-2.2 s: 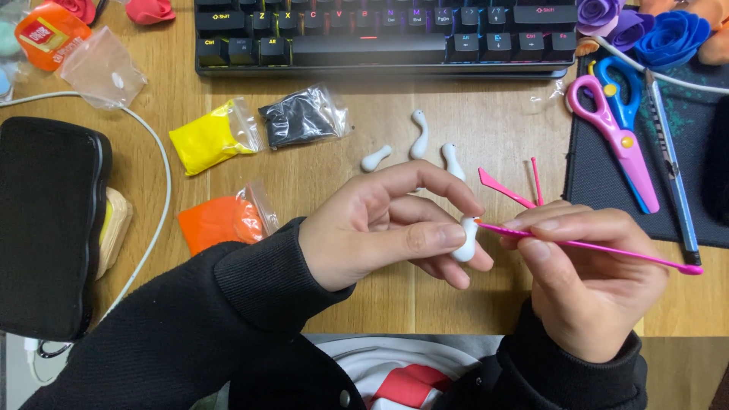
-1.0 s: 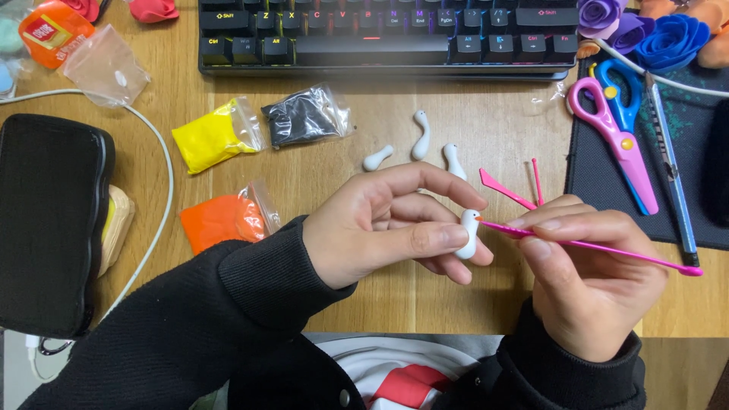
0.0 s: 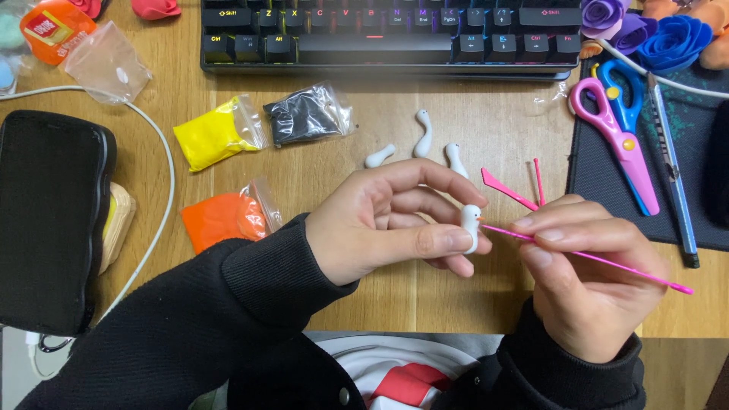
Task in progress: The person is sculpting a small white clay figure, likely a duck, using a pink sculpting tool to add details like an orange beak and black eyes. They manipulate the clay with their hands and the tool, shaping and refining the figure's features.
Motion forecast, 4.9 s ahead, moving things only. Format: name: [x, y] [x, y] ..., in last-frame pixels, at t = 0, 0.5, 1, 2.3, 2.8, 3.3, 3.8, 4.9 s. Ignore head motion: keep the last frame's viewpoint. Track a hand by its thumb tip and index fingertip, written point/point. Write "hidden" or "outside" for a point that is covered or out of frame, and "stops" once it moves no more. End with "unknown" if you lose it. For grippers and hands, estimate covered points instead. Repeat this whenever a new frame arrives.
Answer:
white clay duck with orange beak: [470, 228] [463, 226] [465, 218] [467, 212] [461, 209] [457, 207] [454, 221] [451, 226]
pink serrated sculpting knife: [585, 256] [591, 268] [572, 273] [570, 273] [569, 270] [561, 267] [574, 266] [576, 266]
left hand: [462, 239]/[478, 208] [472, 237]/[472, 212] [471, 232]/[477, 207] [467, 236]/[481, 194] [451, 218]/[478, 191] [456, 228]/[476, 198] [462, 240]/[470, 211] [458, 241]/[469, 218]
right hand: [528, 244]/[550, 242] [541, 241]/[569, 247] [521, 244]/[549, 251] [524, 247]/[545, 254] [523, 243]/[546, 250] [514, 244]/[532, 247] [530, 247]/[527, 243] [532, 252]/[529, 249]

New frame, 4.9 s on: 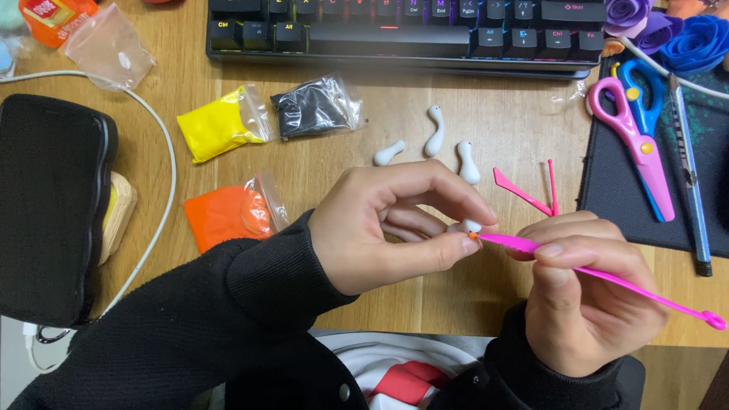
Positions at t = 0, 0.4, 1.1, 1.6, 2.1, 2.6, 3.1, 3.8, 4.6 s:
white clay duck with orange beak: [469, 229] [472, 229] [478, 228] [479, 226] [481, 216] [489, 224] [487, 242] [469, 206] [509, 213]
pink serrated sculpting knife: [598, 274] [595, 275] [607, 273] [607, 273] [622, 263] [549, 253] [547, 264] [594, 250] [694, 310]
left hand: [476, 244]/[489, 221] [473, 243]/[492, 221] [486, 247]/[498, 218] [488, 250]/[499, 216] [479, 237]/[488, 205] [478, 241]/[494, 199] [478, 242]/[481, 217] [475, 230]/[485, 186] [535, 252]/[547, 194]
right hand: [552, 258]/[548, 254] [543, 255]/[538, 252] [563, 253]/[559, 251] [558, 253]/[558, 250] [579, 246]/[584, 237] [515, 237]/[510, 206] [508, 246]/[506, 227] [570, 236]/[571, 196] [624, 275]/[612, 238]

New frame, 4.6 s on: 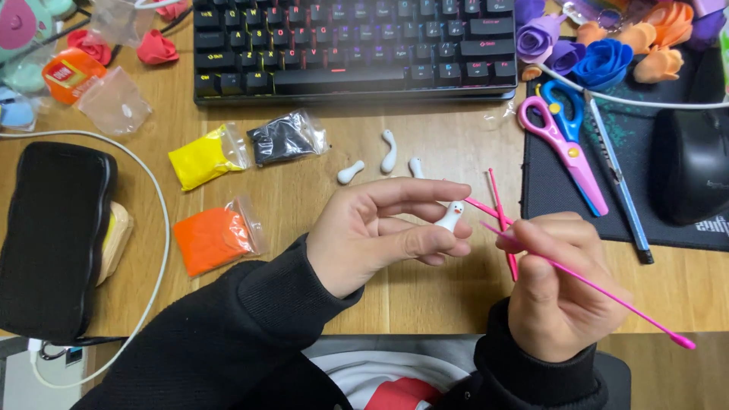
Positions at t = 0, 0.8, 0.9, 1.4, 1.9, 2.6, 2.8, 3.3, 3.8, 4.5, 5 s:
white clay duck with orange beak: [451, 218] [454, 224] [454, 224] [449, 221] [462, 156] [451, 133] stops
pink serrated sculpting knife: [585, 281] [570, 280] [570, 279] [561, 284] [650, 289] [603, 254] [565, 250] [480, 230] [481, 214] stops
tiny orange clay piece: hidden hidden hidden hidden hidden hidden hidden [331, 202] [331, 202] [349, 225] [367, 248]
left hand: [450, 241]/[466, 196] [451, 245]/[467, 202] [452, 247]/[468, 201] [452, 251]/[461, 200] [478, 175]/[476, 132] [432, 139]/[453, 100] [381, 148]/[397, 120] [311, 205]/[310, 166] [259, 195]/[239, 156] [348, 238]/[343, 240] [353, 264]/[354, 265]
right hand: [530, 257]/[524, 229] [515, 250]/[502, 236] [515, 247]/[502, 233] [510, 257]/[498, 235] [617, 270]/[607, 243] [580, 241]/[577, 215] [546, 235]/[538, 214] [493, 222]/[462, 185] [458, 233]/[439, 215] [399, 285]/[383, 271] [380, 282]/[366, 260]

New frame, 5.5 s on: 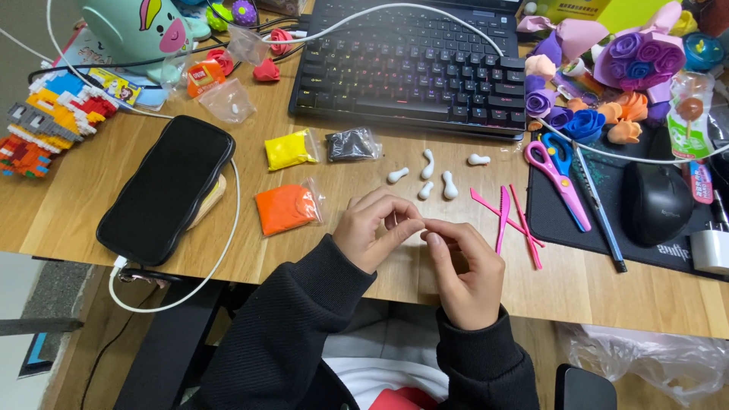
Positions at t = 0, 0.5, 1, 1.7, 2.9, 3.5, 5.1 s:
tiny orange clay piece: [424, 224] [424, 227] [427, 230] [430, 235] [443, 228] hidden [439, 217]
left hand: [422, 222]/[416, 222] [423, 226]/[420, 222] [410, 214]/[410, 226] [422, 233]/[427, 228] [428, 262]/[445, 224] [433, 251]/[446, 209] [433, 208]/[431, 212]
right hand: [431, 233]/[421, 220] [429, 235]/[419, 225] [428, 236]/[420, 227] [433, 237]/[426, 230] [448, 227]/[442, 234] [442, 221]/[437, 209] [636, 232]/[667, 203]

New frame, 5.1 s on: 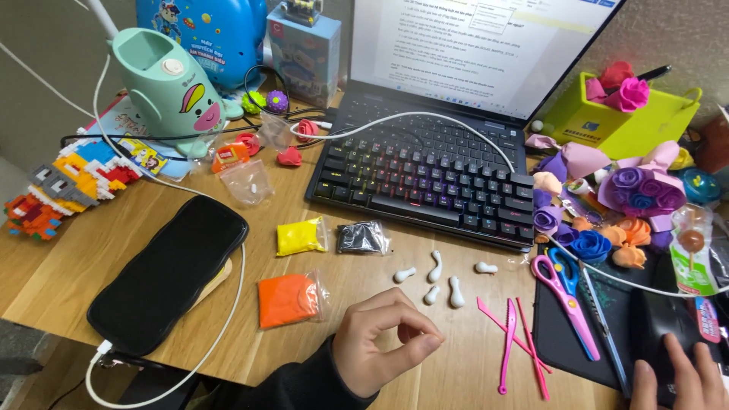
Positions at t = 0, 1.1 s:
right hand: [641, 363]/[671, 338] outside/[664, 383]

